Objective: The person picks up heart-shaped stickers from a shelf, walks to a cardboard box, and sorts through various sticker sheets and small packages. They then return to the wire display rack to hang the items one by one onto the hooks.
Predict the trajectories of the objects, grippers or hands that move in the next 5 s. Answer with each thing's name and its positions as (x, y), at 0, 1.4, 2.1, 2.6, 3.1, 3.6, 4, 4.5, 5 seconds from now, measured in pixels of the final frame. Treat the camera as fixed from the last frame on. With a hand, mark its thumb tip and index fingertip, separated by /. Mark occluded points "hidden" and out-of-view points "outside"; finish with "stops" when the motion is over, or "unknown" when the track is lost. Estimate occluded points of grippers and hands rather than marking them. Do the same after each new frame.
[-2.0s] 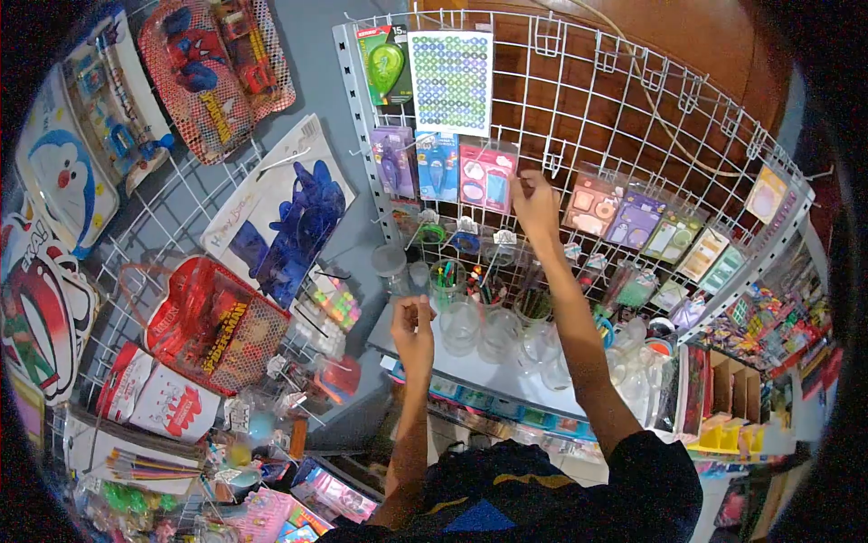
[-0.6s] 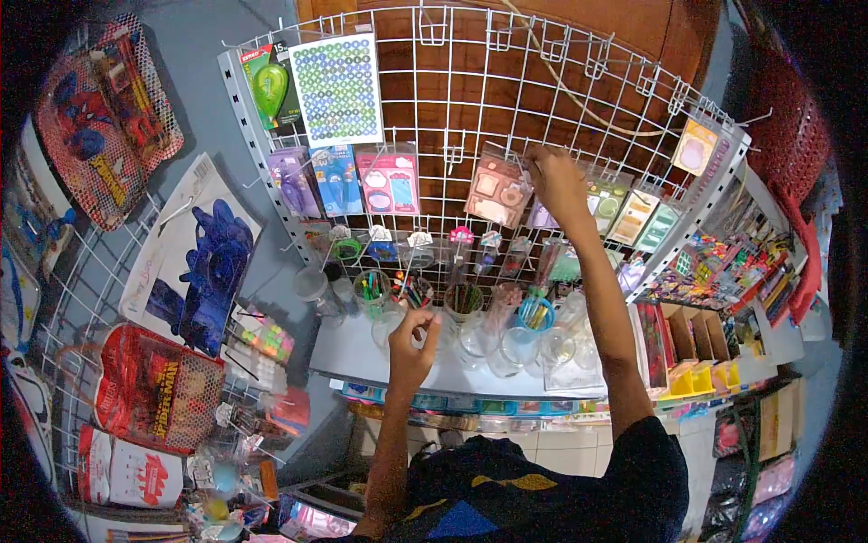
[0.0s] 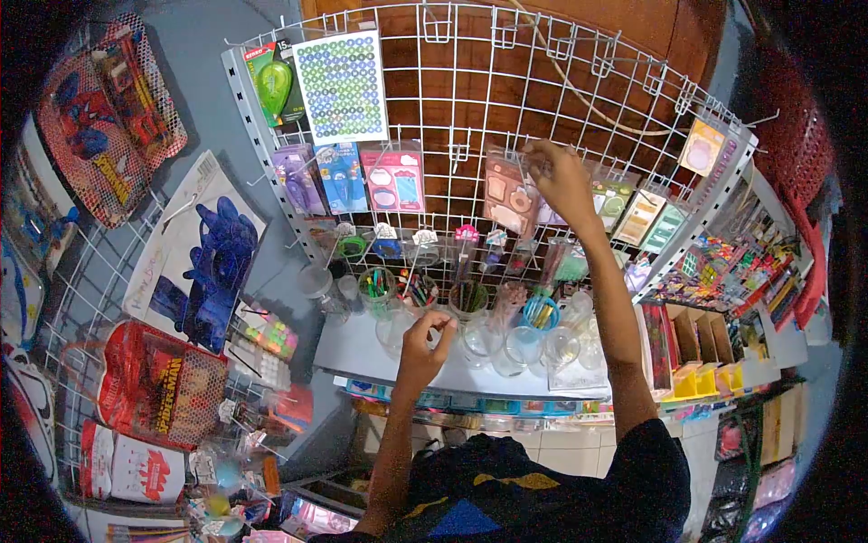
brown toast-themed sticky note pack: (511, 194) (449, 230) (452, 228) (453, 224) (454, 187) (447, 183) (442, 181) (456, 180) (456, 180)
left hand: (453, 323)/(448, 323) (426, 336)/(420, 334) (421, 338)/(417, 338) (421, 341)/(417, 340) (420, 344)/(415, 342) (423, 348)/(418, 347) (422, 352)/(417, 350) (433, 353)/(429, 351) (464, 361)/(460, 358)
right hand: (536, 165)/(534, 150) (486, 192)/(492, 195) (482, 181)/(492, 180) (481, 180)/(488, 177) (477, 159)/(480, 149) (470, 170)/(482, 145) (453, 155)/(452, 142) (492, 238)/(494, 239) (601, 199)/(606, 179)

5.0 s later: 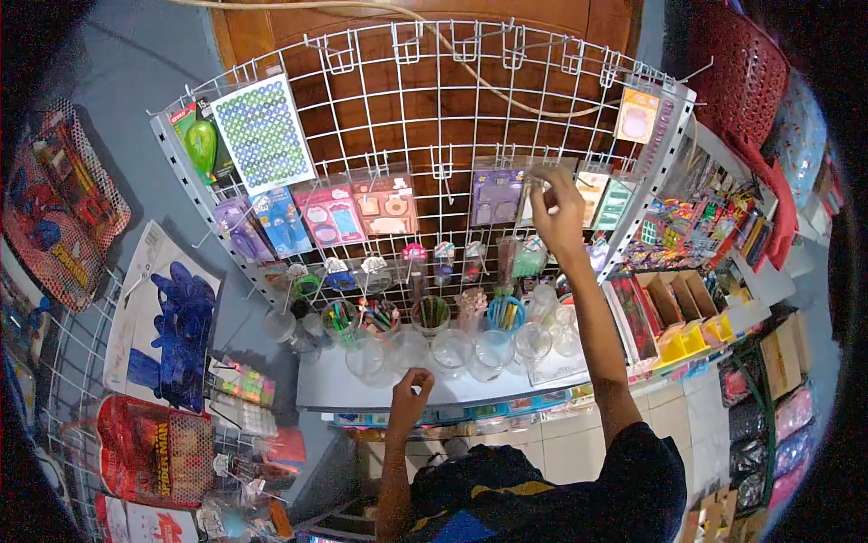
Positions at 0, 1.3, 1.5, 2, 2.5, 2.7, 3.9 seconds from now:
purple sticky note pack: (496, 197) (494, 195) (500, 197) (519, 223) (502, 258) (473, 273) (453, 255)
left hand: (433, 377)/(430, 375) (456, 367)/(453, 363) (457, 367)/(453, 363) (465, 367)/(461, 363) (469, 334)/(444, 304) (452, 297)/(441, 277) (436, 275)/(439, 260)
right hand: (535, 193)/(535, 172) (522, 175)/(518, 149) (528, 173)/(526, 157) (550, 186)/(557, 177) (535, 221)/(538, 210) (498, 225)/(501, 217) (477, 224)/(501, 190)

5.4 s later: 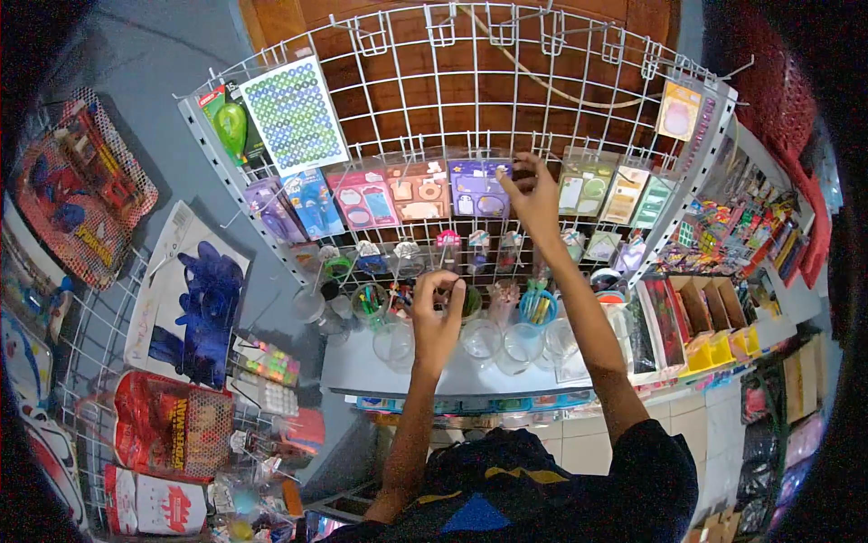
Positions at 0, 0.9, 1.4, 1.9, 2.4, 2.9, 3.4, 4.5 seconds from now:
olive green sticky note pack: (585, 186) (585, 186) (585, 191) (593, 192) (616, 209) (634, 226) (591, 233) (574, 229)
left hand: (461, 284)/(454, 280) (519, 283)/(515, 274) (570, 216)/(554, 183) (573, 206)/(556, 183) (591, 216)/(583, 212) (601, 233)/(596, 225) (556, 242)/(555, 227) (547, 234)/(547, 216)
right hand: (501, 175)/(518, 159) (609, 189)/(620, 183) (609, 172)/(614, 154) (613, 169)/(614, 154) (637, 185)/(645, 166) (660, 200)/(673, 180) (619, 195)/(634, 175) (601, 185)/(621, 171)

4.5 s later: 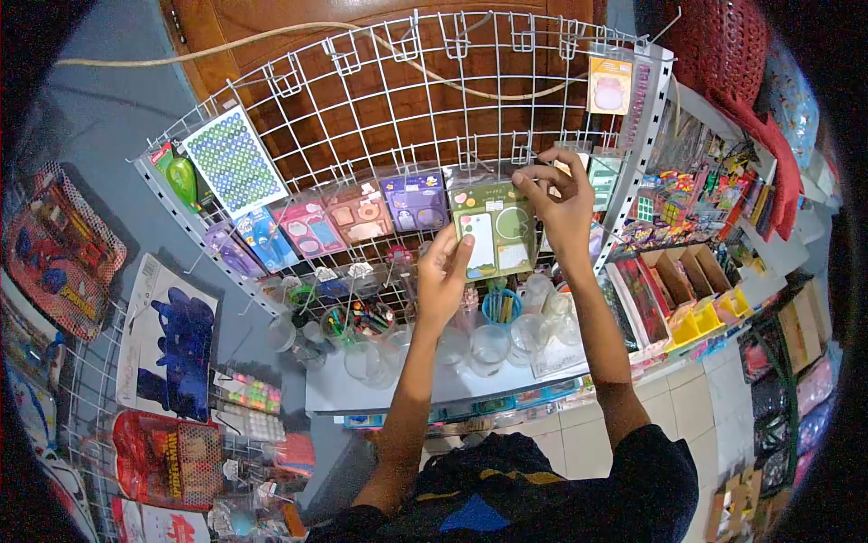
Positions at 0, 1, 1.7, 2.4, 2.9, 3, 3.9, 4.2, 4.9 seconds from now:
olive green sticky note pack: (491, 228) (477, 193) (473, 187) stops
cream and orange sticky note pack: (570, 166) (570, 166) (570, 166) (568, 179) (573, 182) (579, 185) (621, 228) (567, 225) (550, 225)
left hand: (470, 237)/(471, 219) (457, 204)/(446, 194) (462, 221)/(446, 207) (493, 251)/(488, 247) (493, 267)/(487, 263) (495, 269)/(490, 266) (514, 279)/(509, 275) (494, 304)/(490, 300) (478, 318)/(473, 314)
right hand: (518, 178)/(540, 159) (490, 161)/(503, 137) (501, 181)/(510, 174) (572, 172)/(590, 167) (580, 171)/(590, 174) (587, 172)/(593, 172) (636, 209)/(640, 202) (584, 200)/(590, 191) (571, 197)/(578, 187)

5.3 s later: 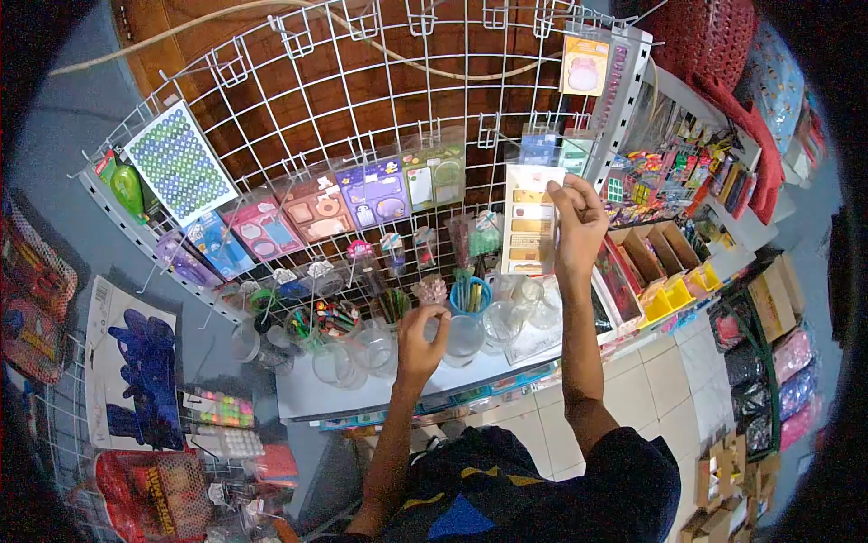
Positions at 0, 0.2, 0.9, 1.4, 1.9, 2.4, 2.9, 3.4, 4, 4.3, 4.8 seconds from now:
cream and orange sticky note pack: (532, 219) (527, 218) (496, 176) (486, 167) stops
left hand: (447, 318)/(443, 314) (446, 320)/(442, 316) (434, 332)/(430, 327) (433, 339)/(427, 334) (437, 346)/(432, 341) (444, 348)/(440, 343) (450, 351)/(445, 346) (452, 358)/(447, 354) stops
right hand: (551, 186)/(558, 177) (548, 183)/(554, 175) (505, 148)/(515, 146) (532, 160)/(544, 162) (559, 138)/(556, 131) (553, 140)/(554, 131) (554, 142)/(560, 131) (567, 129)/(565, 123) (556, 134)/(554, 127) (558, 140)/(555, 134) (556, 150)/(561, 144)

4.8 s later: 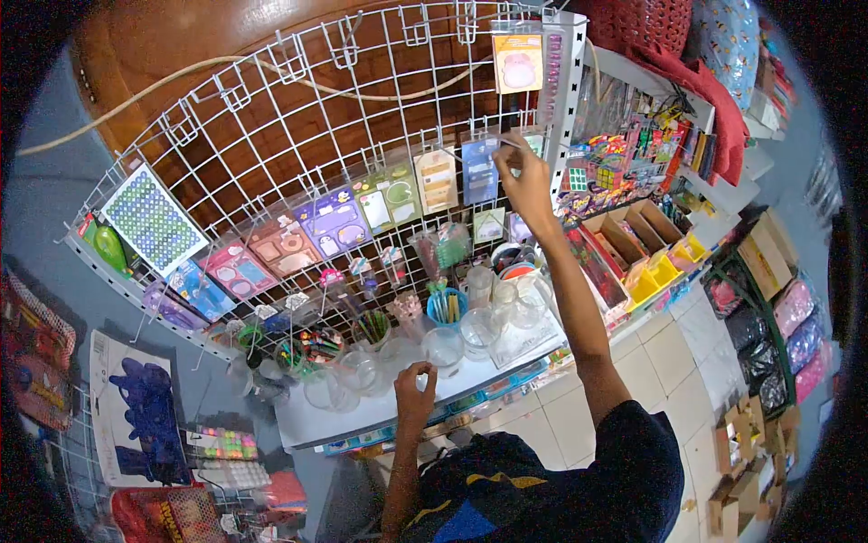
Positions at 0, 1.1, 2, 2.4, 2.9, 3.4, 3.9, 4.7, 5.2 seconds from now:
mint green sticky note pack: (533, 145) (516, 164) (517, 163) (515, 164) (514, 166) (514, 166) (514, 166) (514, 166) hidden
left hand: (435, 370)/(431, 368) (437, 372)/(431, 369) (433, 371)/(428, 369) (431, 373)/(426, 372) (435, 380)/(430, 378) (456, 452)/(445, 456) (472, 485)/(473, 486) (588, 526)/(588, 524) (652, 491)/(652, 485)
right hand: (499, 153)/(504, 145) (540, 133)/(539, 132) (541, 133)/(538, 129) (534, 141)/(533, 136) (570, 196)/(573, 189) (568, 462)/(565, 466) (551, 406)/(549, 408) (532, 438)/(534, 434) outside

